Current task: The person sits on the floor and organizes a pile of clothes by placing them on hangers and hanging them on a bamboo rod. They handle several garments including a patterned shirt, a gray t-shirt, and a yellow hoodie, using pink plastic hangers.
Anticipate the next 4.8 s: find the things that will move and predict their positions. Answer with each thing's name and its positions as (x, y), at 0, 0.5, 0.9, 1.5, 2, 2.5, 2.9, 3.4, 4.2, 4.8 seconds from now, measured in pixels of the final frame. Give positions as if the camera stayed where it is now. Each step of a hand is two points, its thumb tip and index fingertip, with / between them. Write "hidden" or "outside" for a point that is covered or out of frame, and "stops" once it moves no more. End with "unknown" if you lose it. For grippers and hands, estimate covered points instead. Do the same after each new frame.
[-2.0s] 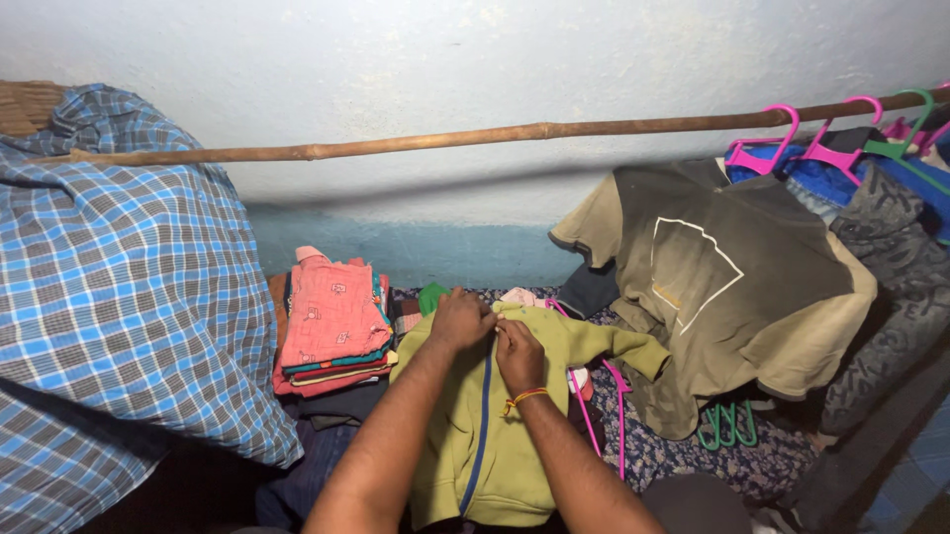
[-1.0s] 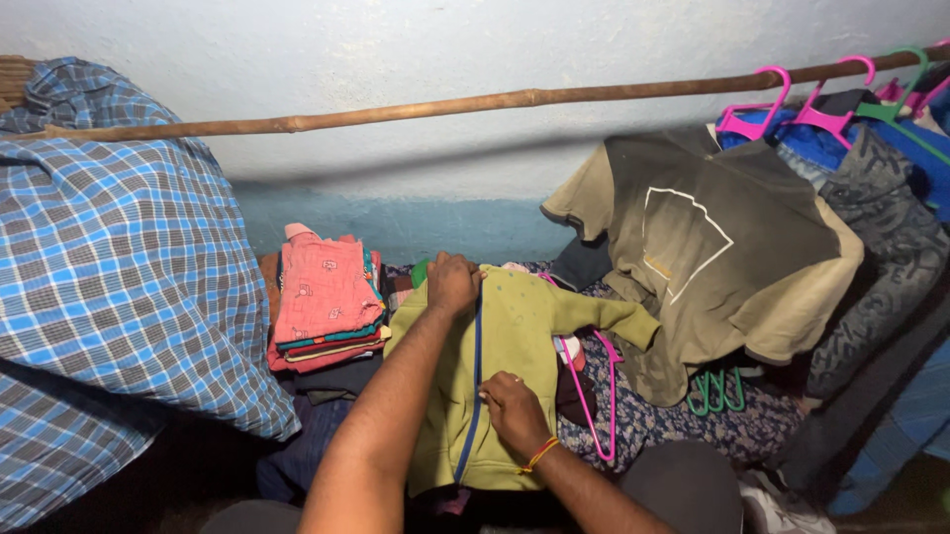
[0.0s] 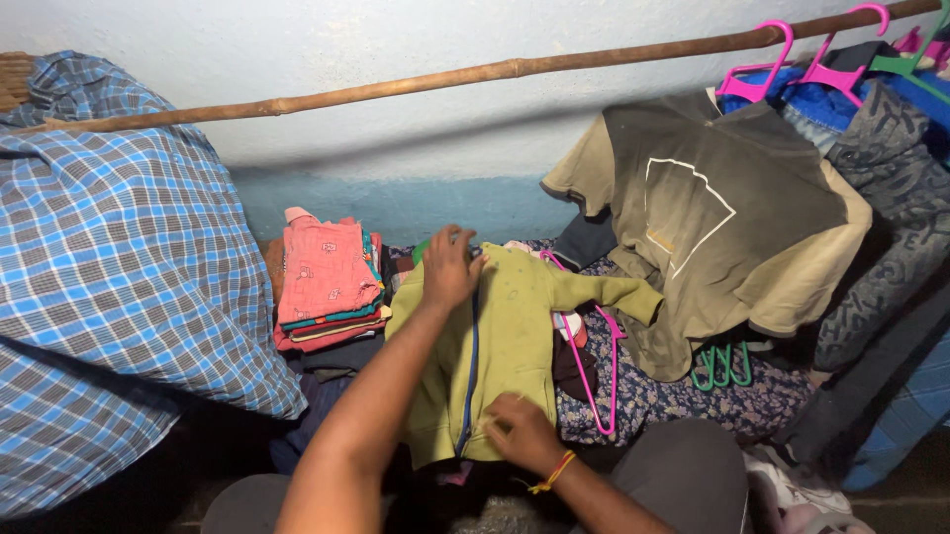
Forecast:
yellow-green zip hoodie: (487, 349) (480, 344) (476, 345) (474, 344) (477, 352) (478, 347) (463, 346) (480, 348) stops
pink plastic hanger: (594, 347) (591, 342) (595, 342) (670, 396) (697, 388) (752, 292) (653, 318) (653, 302) (718, 279) (564, 317)
left hand: (483, 262)/(473, 240) (486, 356)/(458, 339) (436, 340)/(436, 340) (442, 337)/(434, 337) (450, 362)/(419, 358) (429, 367)/(421, 368) (318, 297)/(306, 293) (490, 312)/(482, 292) (626, 346)/(619, 337) (548, 357)/(586, 361)
right hand: (491, 421)/(495, 413) (589, 368)/(619, 366) (605, 370)/(603, 373) (751, 445)/(744, 435) (805, 441)/(795, 416) (777, 384)/(753, 364) (726, 377)/(714, 361) (665, 394)/(640, 376) (684, 375)/(668, 355) (616, 392)/(606, 378)

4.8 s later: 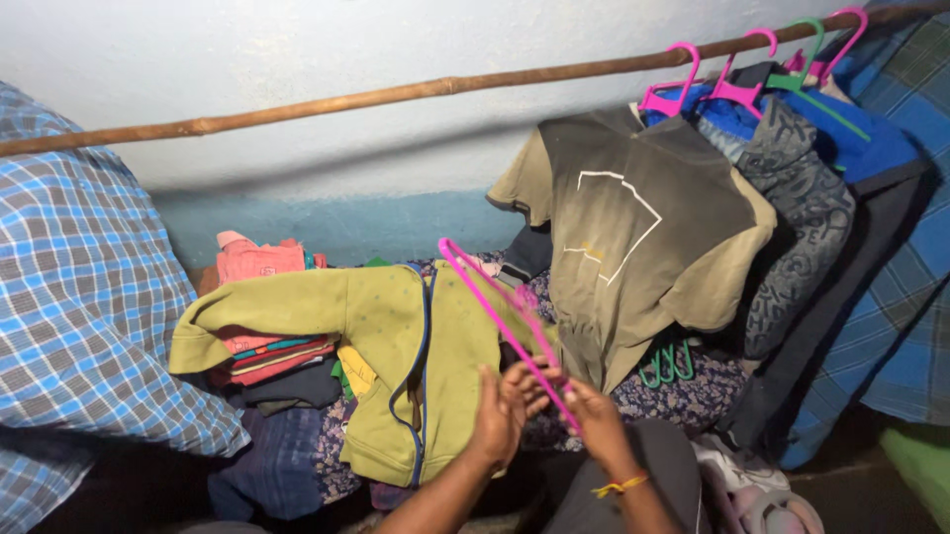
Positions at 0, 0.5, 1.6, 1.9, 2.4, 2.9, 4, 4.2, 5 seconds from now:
pink plastic hanger: (512, 329) (363, 365) (391, 365) (436, 367) (484, 330) (518, 322) (450, 330) (435, 324) (429, 329)
gray and khaki t-shirt: (629, 230) (630, 232) (637, 209) (619, 219) stops
left hand: (498, 371)/(536, 370) (359, 369)/(391, 403) (389, 402)/(413, 435) (401, 390)/(417, 436) (456, 347)/(461, 360) (417, 316)/(400, 309) (407, 334)/(403, 313) (406, 340)/(401, 321) (351, 302)/(345, 295)
right hand: (568, 398)/(558, 385) (611, 344)/(610, 340) (555, 234)/(557, 230) (494, 338)/(489, 341) (509, 383)/(501, 378) (577, 358)/(577, 344) (506, 346)/(504, 331) (488, 335)/(485, 322) (461, 328)/(454, 321)

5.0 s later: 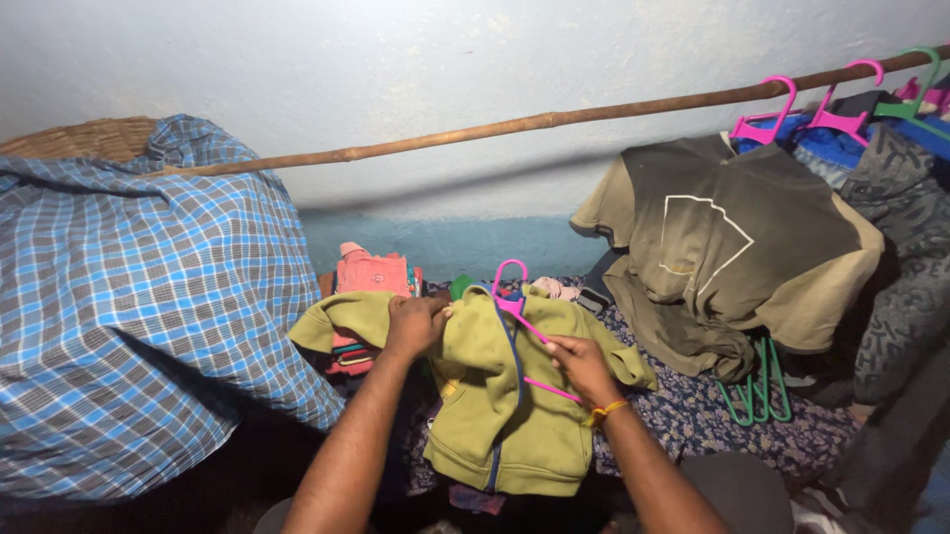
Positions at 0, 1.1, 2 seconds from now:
pink plastic hanger: (517, 344) (462, 312) (485, 325)
left hand: (450, 310)/(445, 305) (413, 307)/(409, 295) (444, 334)/(443, 321)
right hand: (548, 346)/(541, 340) (588, 284)/(585, 283) (569, 284)/(558, 275)

